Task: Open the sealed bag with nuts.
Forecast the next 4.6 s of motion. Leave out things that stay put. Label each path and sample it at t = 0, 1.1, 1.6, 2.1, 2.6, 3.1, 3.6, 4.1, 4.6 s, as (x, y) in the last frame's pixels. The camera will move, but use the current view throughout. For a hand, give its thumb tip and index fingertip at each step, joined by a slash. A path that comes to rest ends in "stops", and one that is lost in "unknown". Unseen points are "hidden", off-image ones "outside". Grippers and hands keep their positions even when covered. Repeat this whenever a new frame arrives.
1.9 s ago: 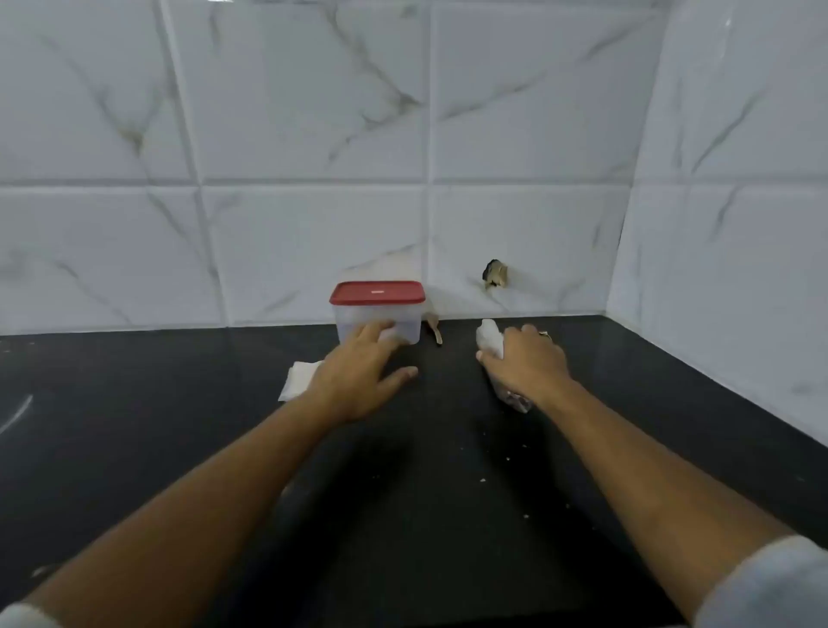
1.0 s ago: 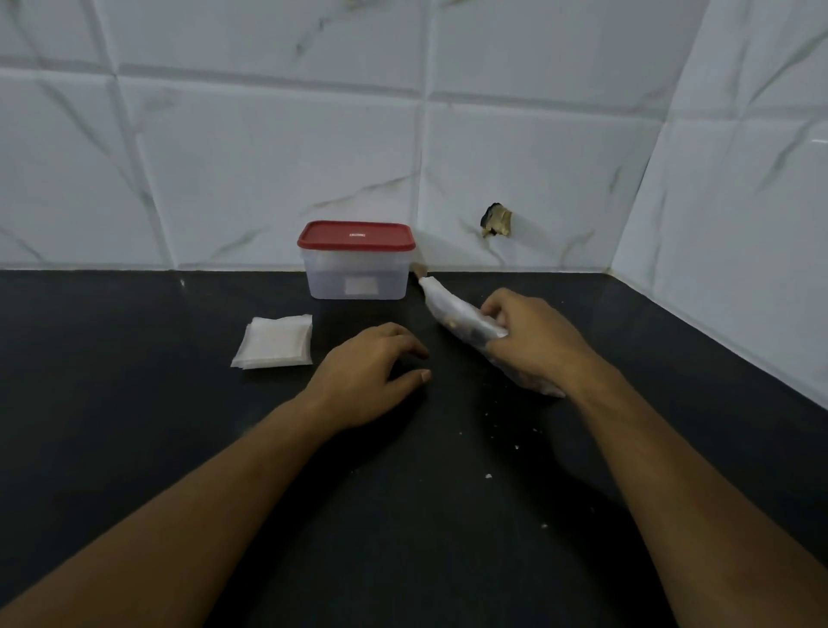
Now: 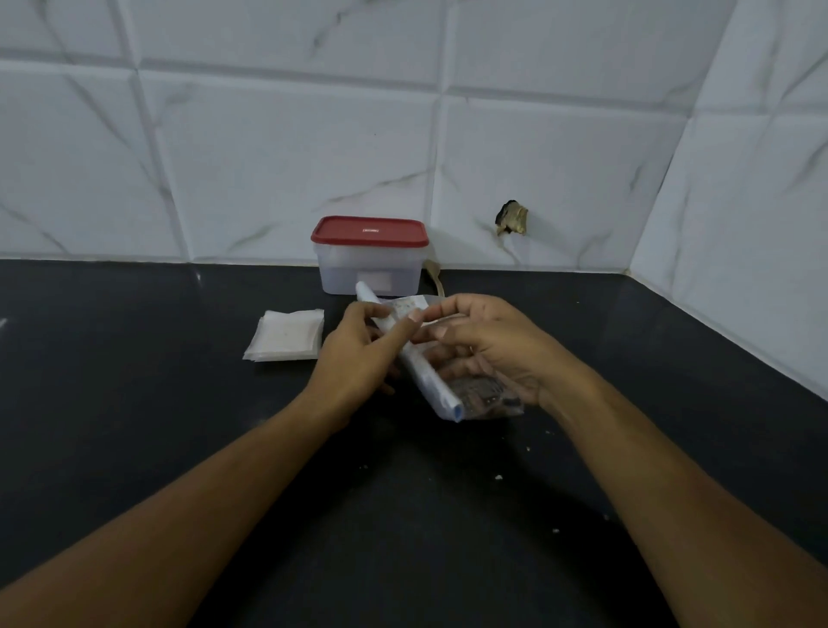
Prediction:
clear zip bag of nuts with blue seal: (440, 369) (439, 347) (451, 338) (456, 337) (443, 340) (426, 372) (437, 361) (439, 341) (440, 329)
left hand: (413, 311)/(393, 308) (408, 331)/(405, 316) (397, 336)/(398, 322) (392, 338)/(397, 325) (402, 320)/(398, 309) (418, 294)/(406, 312) (412, 300)/(399, 278) (397, 216)/(384, 201) (396, 190)/(381, 197)
right hand: (431, 336)/(421, 322) (431, 340)/(425, 326) (456, 315)/(451, 313) (472, 298)/(465, 299) (454, 284)/(450, 296) (420, 312)/(409, 318) (423, 289)/(429, 298) (431, 235)/(430, 218) (436, 194)/(437, 212)

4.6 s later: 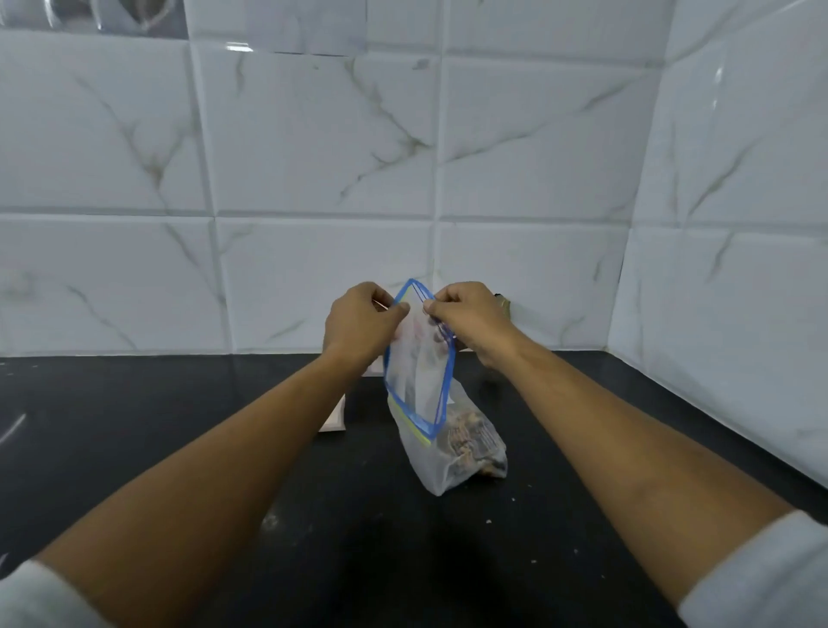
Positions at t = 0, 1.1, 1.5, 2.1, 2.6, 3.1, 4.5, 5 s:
clear zip bag of nuts with blue seal: (437, 401) (435, 402) (450, 401) (445, 396) (445, 405) (445, 405) (449, 383) (449, 396)
left hand: (401, 301)/(390, 306) (383, 319)/(397, 322) (415, 320)/(382, 342) (409, 323)/(414, 329) (420, 333)/(418, 336) (425, 335)/(420, 340) (398, 333)/(420, 334) (424, 334)/(427, 342)
right hand: (429, 302)/(431, 314) (436, 329)/(438, 332) (439, 316)/(450, 329) (434, 317)/(427, 322) (431, 333)/(432, 346) (424, 345)/(434, 356) (490, 307)/(471, 318) (451, 327)/(449, 336)

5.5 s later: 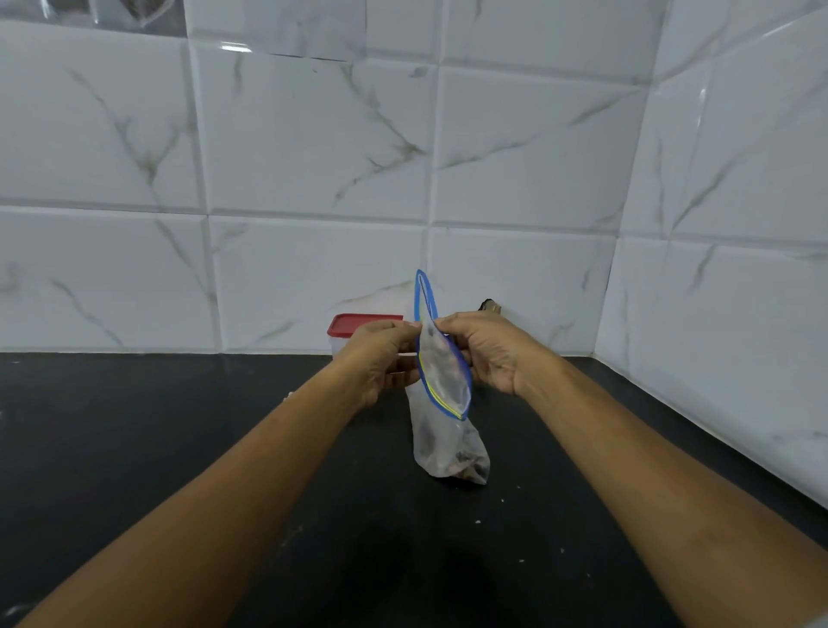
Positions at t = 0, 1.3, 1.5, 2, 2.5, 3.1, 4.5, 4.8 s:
clear zip bag of nuts with blue seal: (442, 401) (422, 391) (431, 395) (430, 393) (432, 392) (421, 390) (420, 361) (419, 365)
left hand: (422, 330)/(425, 336) (404, 292)/(412, 301) (414, 306)/(417, 316) (414, 300)/(413, 316) (432, 298)/(430, 309) (424, 287)/(422, 279) (333, 278)/(333, 284) (362, 283)/(361, 275)
right hand: (433, 324)/(427, 336) (437, 304)/(433, 310) (430, 307)/(425, 321) (440, 299)/(444, 313) (441, 286)/(436, 303) (430, 298)/(438, 305) (532, 292)/(518, 291) (467, 310)/(477, 303)

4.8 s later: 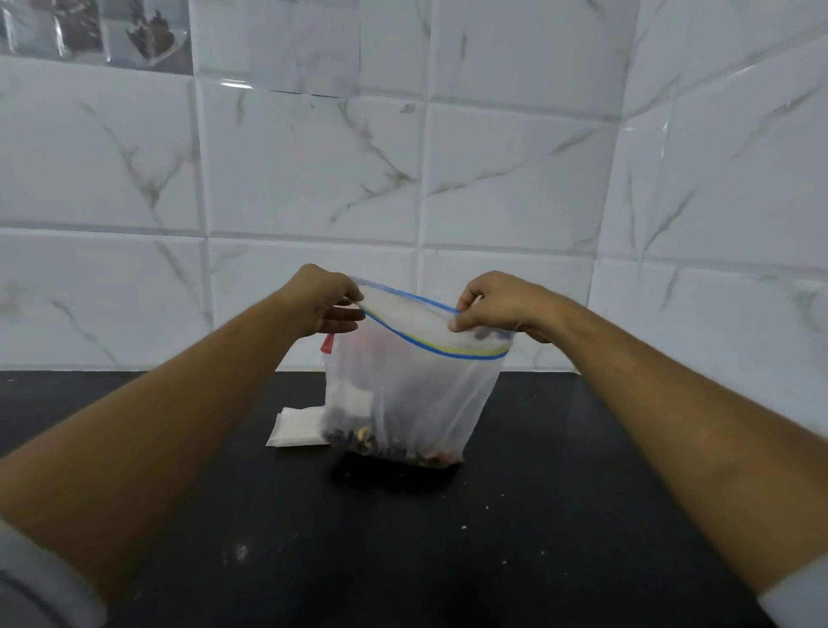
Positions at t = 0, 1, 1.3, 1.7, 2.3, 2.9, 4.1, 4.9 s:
clear zip bag of nuts with blue seal: (408, 379) (432, 385) (425, 399) (425, 379) (416, 402) (420, 397) (426, 398) (405, 404)
left hand: (355, 303)/(354, 295) (379, 310)/(392, 312) (370, 305)/(373, 302) (376, 293)/(379, 279) (388, 340)/(374, 336) (383, 347)/(390, 348) (392, 332)/(400, 338) (380, 322)/(369, 327)
right hand: (452, 327)/(461, 321) (453, 304)/(447, 303) (476, 307)/(470, 301) (470, 295)/(467, 293) (434, 345)/(438, 351) (457, 338)/(453, 335) (446, 329)/(438, 336) (426, 332)/(431, 336)

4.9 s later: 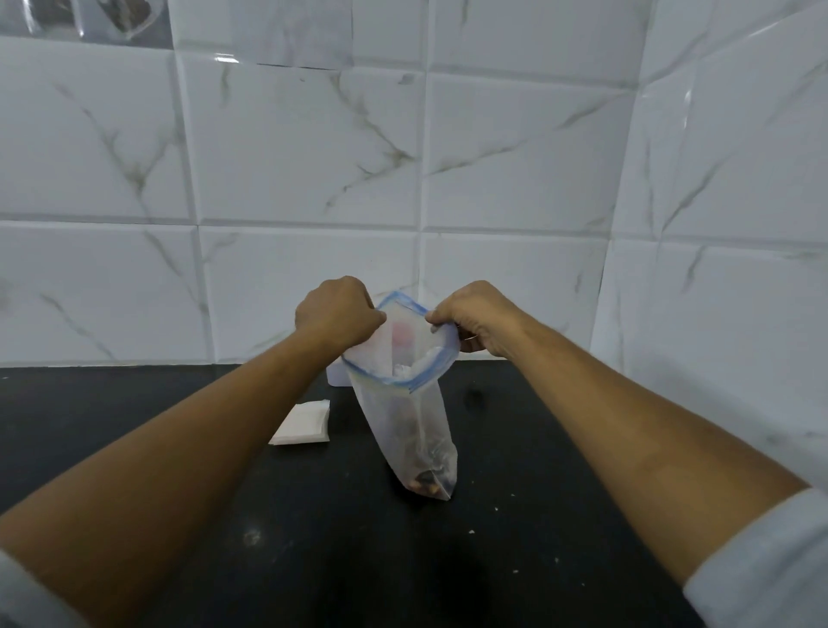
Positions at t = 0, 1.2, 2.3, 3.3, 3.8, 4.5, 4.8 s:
clear zip bag of nuts with blue seal: (408, 399) (404, 405) (413, 417) (415, 398) (409, 415) (421, 412) (415, 412)
left hand: (379, 312)/(368, 317) (363, 331)/(366, 337) (411, 366)/(399, 372) (348, 369)/(364, 353) (356, 345)/(363, 367) (397, 331)/(398, 344) (383, 330)/(387, 340)
right hand: (428, 322)/(435, 326) (461, 326)/(472, 343) (417, 354)/(427, 362) (479, 353)/(464, 343) (458, 338)/(464, 351) (424, 326)/(434, 333) (417, 326)/(429, 335)

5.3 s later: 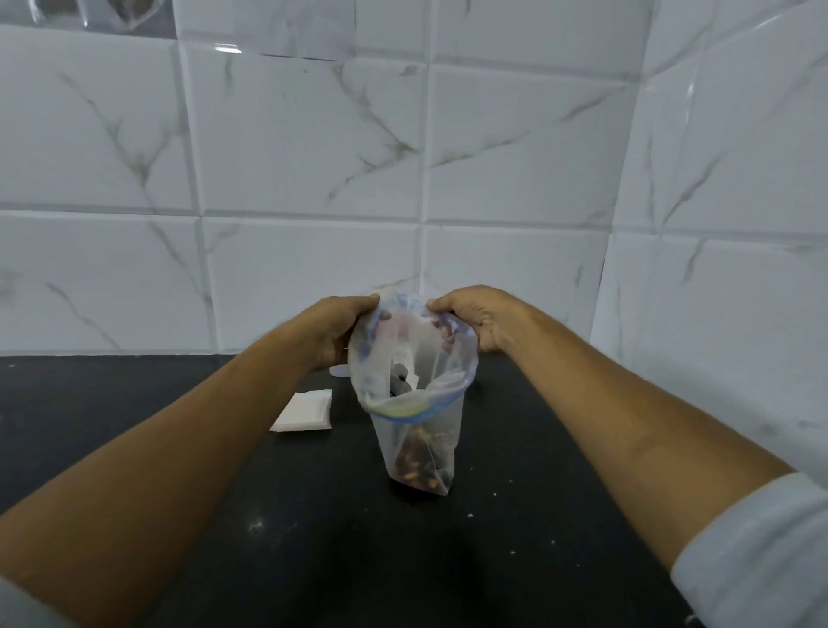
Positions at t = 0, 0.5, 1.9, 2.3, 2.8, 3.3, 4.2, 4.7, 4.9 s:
clear zip bag of nuts with blue seal: (415, 395) (406, 413) (415, 423) (414, 407) (427, 387) (435, 407) (434, 408) (442, 400) (425, 400)
left hand: (375, 301)/(387, 322) (367, 332)/(375, 342) (420, 380)/(412, 396) (406, 370)/(407, 359) (390, 357)/(392, 338) (369, 348)/(369, 377) (392, 341)/(393, 352) (388, 328)/(392, 333) (392, 319)/(399, 331)
right hand: (429, 312)/(427, 320) (443, 335)/(446, 342) (446, 362)/(458, 380) (461, 356)/(458, 344) (488, 354)/(481, 326) (482, 338)/(484, 357) (434, 337)/(439, 340) (423, 322)/(424, 331) (422, 314)/(426, 321)

